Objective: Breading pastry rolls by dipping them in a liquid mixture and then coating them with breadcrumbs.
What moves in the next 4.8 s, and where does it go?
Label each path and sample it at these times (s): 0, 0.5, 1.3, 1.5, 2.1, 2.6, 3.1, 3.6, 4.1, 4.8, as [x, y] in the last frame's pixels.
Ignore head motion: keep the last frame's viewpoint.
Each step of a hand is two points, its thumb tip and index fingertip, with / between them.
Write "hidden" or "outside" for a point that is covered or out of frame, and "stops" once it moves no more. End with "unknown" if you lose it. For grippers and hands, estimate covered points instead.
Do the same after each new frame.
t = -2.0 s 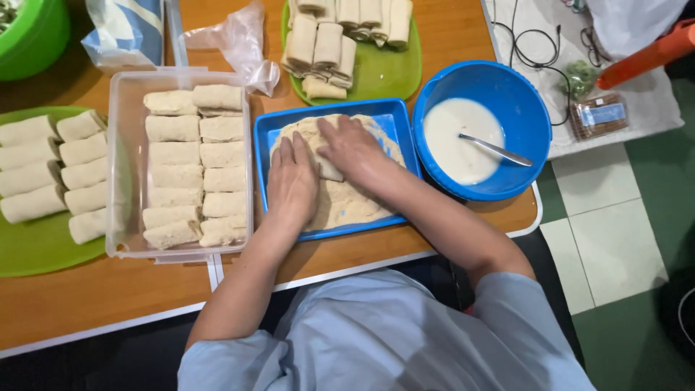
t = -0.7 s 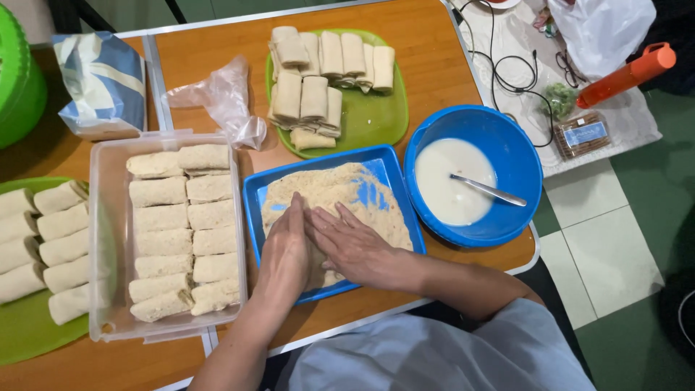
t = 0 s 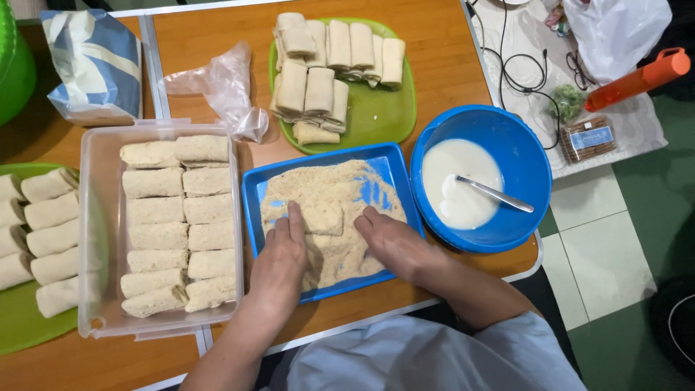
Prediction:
breaded pastry roll: [321, 220] [321, 220] [337, 219] [335, 218] [327, 214] [333, 209] [334, 215] [327, 218] [326, 213] [336, 223]
left hand: [286, 253]/[288, 203] [287, 243]/[292, 201] [302, 247]/[315, 205] [299, 248]/[314, 206] [299, 244]/[309, 197] [304, 243]/[313, 195] [311, 269]/[307, 211] [291, 252]/[297, 240] [305, 244]/[316, 207] [310, 245]/[320, 219]
right hand: [372, 248]/[364, 232] [347, 250]/[330, 225] [355, 271]/[335, 260] [360, 275]/[352, 268] [351, 245]/[329, 213] [344, 254]/[318, 224] [361, 260]/[365, 229] [364, 253]/[352, 246] [351, 244]/[331, 210] [354, 240]/[340, 206]

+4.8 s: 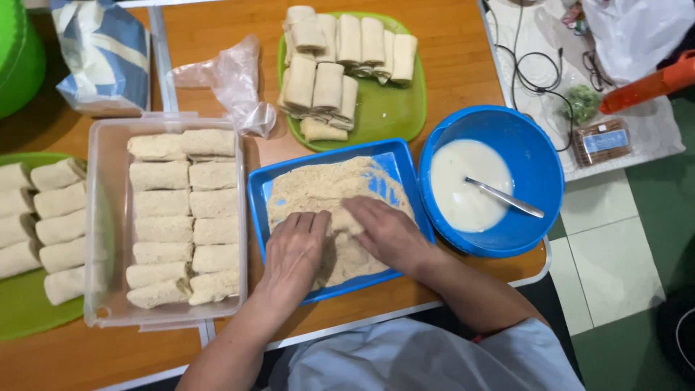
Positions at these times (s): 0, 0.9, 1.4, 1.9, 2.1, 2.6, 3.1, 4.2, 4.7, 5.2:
breaded pastry roll: [340, 219] [327, 212] [329, 213] [339, 208] [337, 208] [337, 215] [341, 211] [345, 213] [346, 221] [341, 215]
left hand: [312, 240]/[324, 214] [308, 244]/[309, 192] [319, 246]/[318, 195] [302, 246]/[314, 196] [301, 241]/[312, 196] [314, 237]/[325, 201] [309, 238]/[320, 202] [323, 237]/[330, 203] [337, 251]/[340, 214] [322, 230]/[323, 205]
right hand: [358, 237]/[345, 202] [348, 244]/[331, 217] [341, 254]/[326, 212] [362, 264]/[354, 256] [359, 245]/[340, 232] [352, 241]/[343, 213] [370, 255]/[360, 249] [360, 265]/[349, 247] [363, 251]/[357, 246] [357, 229]/[356, 217]

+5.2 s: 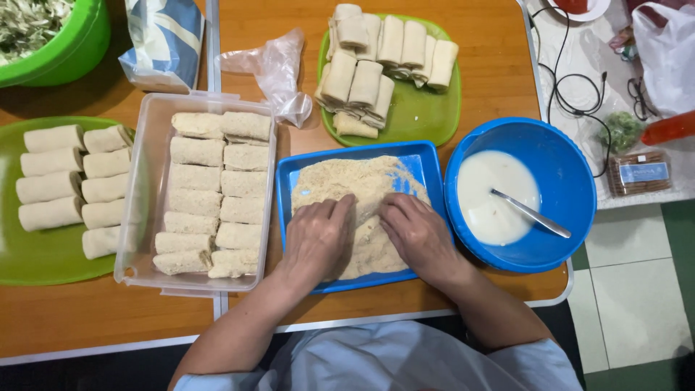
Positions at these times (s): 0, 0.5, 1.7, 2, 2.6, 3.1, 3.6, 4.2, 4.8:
breaded pastry roll: [367, 209] [363, 209] [358, 212] [367, 208] [359, 208] [366, 208] [367, 210] [360, 209] [353, 206]
left hand: [346, 221]/[350, 197] [329, 224]/[344, 187] [341, 231]/[346, 196] [340, 236]/[348, 196] [336, 229]/[349, 196] [337, 226]/[351, 196] [352, 234]/[354, 210] [355, 244]/[338, 191] [326, 235]/[334, 195]
right hand: [381, 224]/[381, 212] [395, 243]/[388, 235] [379, 238]/[362, 214] [385, 258]/[372, 249] [376, 236]/[362, 202] [372, 234]/[374, 219] [387, 258]/[380, 254] [385, 240]/[386, 204] [374, 238]/[361, 205]

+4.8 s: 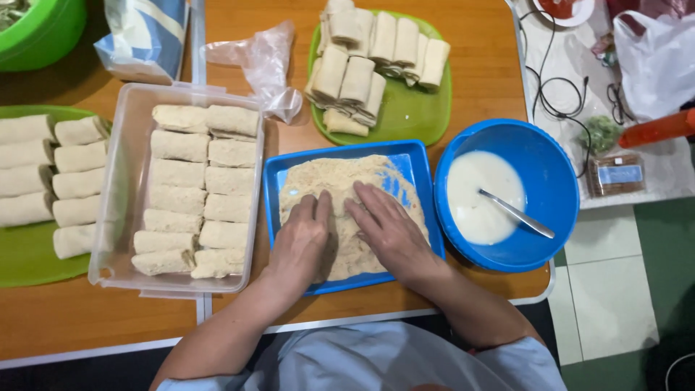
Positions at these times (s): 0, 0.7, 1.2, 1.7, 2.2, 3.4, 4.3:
breaded pastry roll: [341, 203] [350, 202] [354, 211] [364, 226] [359, 223] [346, 216] [350, 222]
left hand: [314, 232]/[322, 192] [322, 237]/[333, 193] [332, 236]/[355, 201] [363, 243]/[366, 215] [344, 233]/[353, 208] [326, 230]/[337, 203] [343, 239]/[339, 210]
right hand: [363, 235]/[350, 202] [370, 253]/[360, 242] [369, 228]/[355, 190] [369, 238]/[364, 221] [369, 246]/[367, 210] [365, 230]/[350, 199] [355, 241]/[351, 210]

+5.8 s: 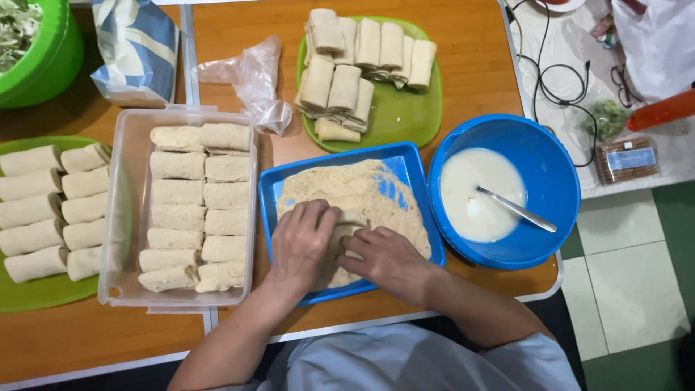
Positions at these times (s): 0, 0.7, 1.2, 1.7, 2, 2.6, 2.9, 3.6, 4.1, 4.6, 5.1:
breaded pastry roll: [347, 217] [339, 226] [344, 232] [345, 227] [350, 230] [355, 233] [348, 222] [340, 224] [348, 227] [353, 231] [356, 231]
left hand: [334, 243]/[339, 213] [330, 237]/[336, 214] [330, 247]/[338, 215] [326, 232]/[336, 216] [347, 238]/[350, 219] [346, 243]/[351, 225] [338, 231]/[335, 211] [324, 235]/[334, 205] [331, 237]/[339, 219] [332, 240]/[344, 220] [347, 245]/[351, 227]
right hand: [364, 271]/[344, 259] [360, 253]/[341, 235] [359, 251]/[343, 217] [365, 235]/[350, 215] [363, 235]/[354, 219] [363, 245]/[357, 228] [377, 242]/[372, 222] [360, 245]/[342, 222] [365, 235]/[353, 220] [362, 240]/[356, 224] [375, 223]/[370, 214]

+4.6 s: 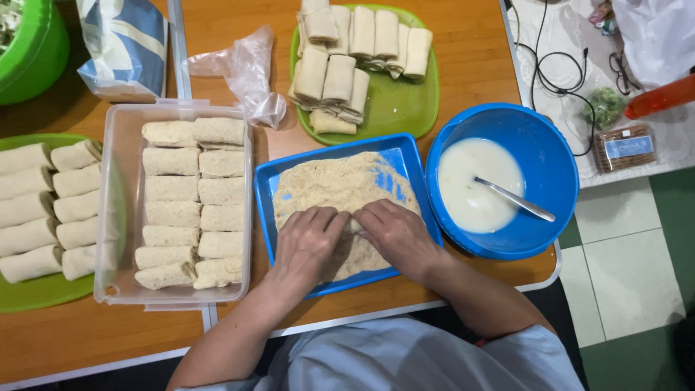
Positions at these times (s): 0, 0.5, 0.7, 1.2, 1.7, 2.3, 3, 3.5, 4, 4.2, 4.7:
breaded pastry roll: [353, 225] [356, 225] [355, 222] [350, 223] [346, 217] [349, 220] [339, 219] [204, 164] [221, 144] stops
left hand: [332, 234]/[344, 214] [347, 239]/[352, 220] [347, 234]/[353, 215] [346, 237]/[348, 215] [340, 226]/[340, 214] [340, 233]/[343, 218] [339, 232]/[329, 213] [215, 171]/[185, 152] [229, 141]/[195, 130] [232, 143]/[197, 130] [227, 146]/[195, 129]
right hand: [362, 234]/[357, 218] [376, 217]/[370, 207] [374, 222]/[360, 200] [366, 229]/[360, 215] [371, 211]/[369, 203] [368, 214]/[365, 206] [369, 218]/[364, 207] [366, 224]/[364, 214] [366, 227]/[363, 216] stops

